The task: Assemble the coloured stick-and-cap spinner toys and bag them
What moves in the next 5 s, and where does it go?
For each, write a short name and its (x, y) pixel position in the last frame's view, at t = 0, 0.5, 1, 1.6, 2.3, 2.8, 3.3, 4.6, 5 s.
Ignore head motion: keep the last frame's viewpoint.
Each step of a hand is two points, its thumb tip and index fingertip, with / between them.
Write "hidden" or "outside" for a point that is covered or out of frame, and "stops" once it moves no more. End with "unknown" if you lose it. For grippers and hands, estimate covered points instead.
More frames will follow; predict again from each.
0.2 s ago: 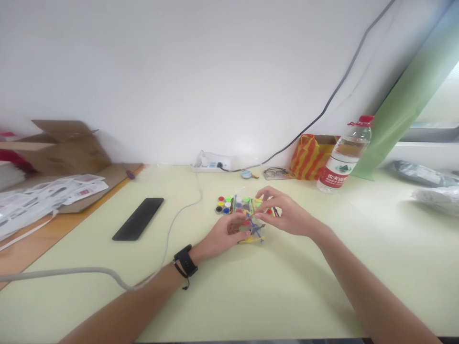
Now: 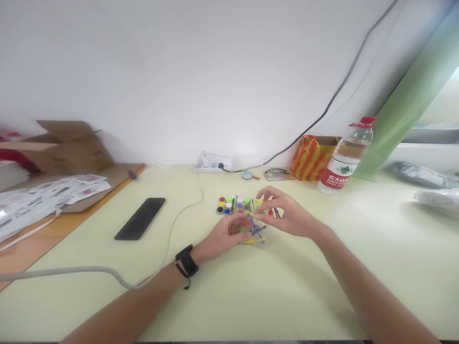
clear plastic bag of spinner toys: (250, 228) (251, 231) (251, 229) (248, 229) (254, 232) (251, 241) (248, 239) (246, 237) (245, 241)
left hand: (253, 235)/(254, 220) (254, 235)/(254, 223) (252, 235)/(254, 222) (253, 234)/(254, 225) (249, 230)/(249, 206) (248, 228)/(249, 214) (246, 218)/(249, 218) (238, 211)/(237, 206) (243, 214)/(244, 215)
right hand: (258, 218)/(255, 219) (257, 220)/(251, 216) (254, 219)/(249, 218) (253, 226)/(258, 226) (263, 214)/(264, 189) (253, 223)/(250, 212) (258, 225)/(255, 214) (261, 214)/(259, 207) (257, 214)/(254, 215)

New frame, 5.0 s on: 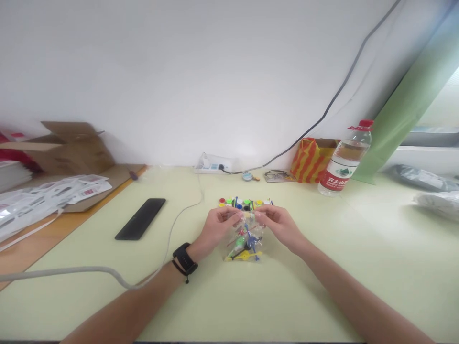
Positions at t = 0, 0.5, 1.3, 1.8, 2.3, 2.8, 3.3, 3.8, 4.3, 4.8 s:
clear plastic bag of spinner toys: (245, 241) (247, 241) (245, 236) (246, 233) (245, 230) (247, 226) (248, 238) (247, 251) (257, 274) (309, 251)
left hand: (243, 214)/(244, 215) (241, 215)/(242, 215) (239, 215)/(239, 207) (238, 213)/(240, 210) (237, 213)/(238, 207) (237, 214)/(239, 211) (244, 219)/(246, 220) (250, 229)/(248, 235) (254, 252)/(245, 253) (257, 239)/(246, 264)
right hand: (256, 214)/(254, 216) (257, 216)/(256, 216) (259, 214)/(255, 209) (261, 212)/(257, 210) (259, 214)/(256, 209) (264, 214)/(258, 211) (258, 217)/(254, 217) (249, 229)/(254, 237) (261, 250)/(277, 256) (305, 234)/(308, 239)

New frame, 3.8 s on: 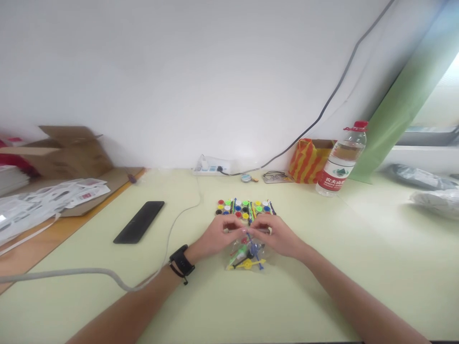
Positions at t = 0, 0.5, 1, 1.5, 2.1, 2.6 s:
clear plastic bag of spinner toys: (247, 252) (257, 274) (308, 251) (303, 197) stops
left hand: (249, 230)/(248, 237) (253, 253)/(245, 254) (256, 240)/(246, 265) (256, 245)/(248, 267) (258, 256)/(245, 270) (260, 256)/(246, 272)
right hand: (249, 231)/(253, 238) (261, 251)/(277, 257) (304, 234)/(307, 239) (302, 206)/(302, 209) (277, 218)/(279, 222) (275, 217)/(276, 222)

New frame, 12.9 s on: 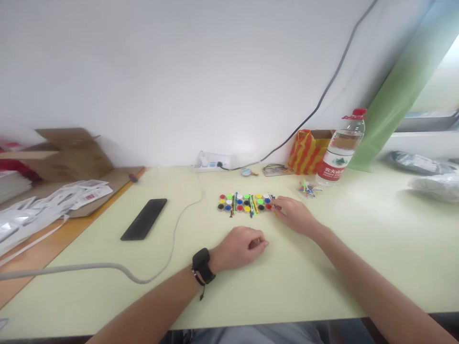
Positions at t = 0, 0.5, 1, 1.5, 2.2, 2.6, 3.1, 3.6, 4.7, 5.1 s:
red spinner cap: (269, 206) (271, 209) (253, 222) (253, 222) (253, 221) (251, 220) (248, 216) (247, 214) (252, 218) (252, 218)
yellow spinner stick: (273, 206) (273, 206) (273, 206) (273, 206) (273, 206) (274, 202) (270, 200) (255, 214) (259, 217) (261, 217)
left hand: (265, 243)/(259, 250) (260, 227)/(258, 218) (261, 229)/(259, 222) (261, 229)/(259, 222) (260, 228)/(259, 221) (260, 228)/(258, 221) (257, 222)/(254, 218) (255, 220)/(252, 212) (258, 222)/(261, 214) (257, 223)/(260, 216)
right hand: (276, 208)/(270, 208) (273, 211)/(273, 212) (276, 207)/(277, 207) (279, 208)/(274, 207) (280, 206)/(276, 208) (279, 201)/(276, 202) (277, 202)/(277, 205) (265, 214)/(260, 216) (262, 218)/(260, 217) (262, 219)/(259, 218)

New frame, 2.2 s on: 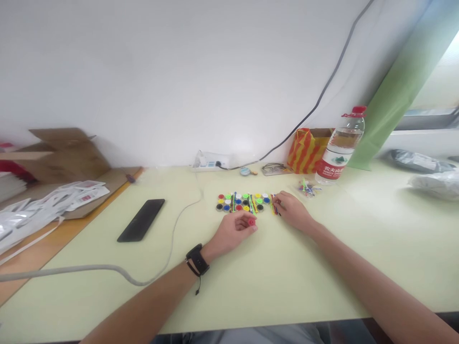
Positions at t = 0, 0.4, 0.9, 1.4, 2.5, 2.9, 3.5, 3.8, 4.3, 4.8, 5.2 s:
red spinner cap: (252, 222) (250, 221) (248, 216) (246, 215) (251, 218) (251, 218) (248, 215) (248, 216) (250, 214) stops
yellow spinner stick: (273, 204) (274, 202) (269, 200) (254, 214) (258, 217) (260, 217) (255, 214) (255, 215) (252, 213) (252, 210) (253, 216)
left hand: (260, 229)/(258, 222) (259, 228)/(257, 221) (256, 222)/(253, 218) (254, 220)/(251, 212) (257, 222)/(260, 214) (256, 223)/(259, 216) (253, 220)/(253, 215) (254, 220)/(253, 216) (249, 214)/(250, 208) stops
right hand: (279, 205)/(276, 207) (279, 200)/(275, 201) (277, 202)/(277, 205) (264, 214)/(259, 217) (261, 218)/(259, 217) (261, 219)/(258, 219) (258, 215)/(256, 214) (257, 215)/(255, 213) (261, 209)/(259, 206) (263, 206)/(256, 219) (259, 212)/(261, 209)

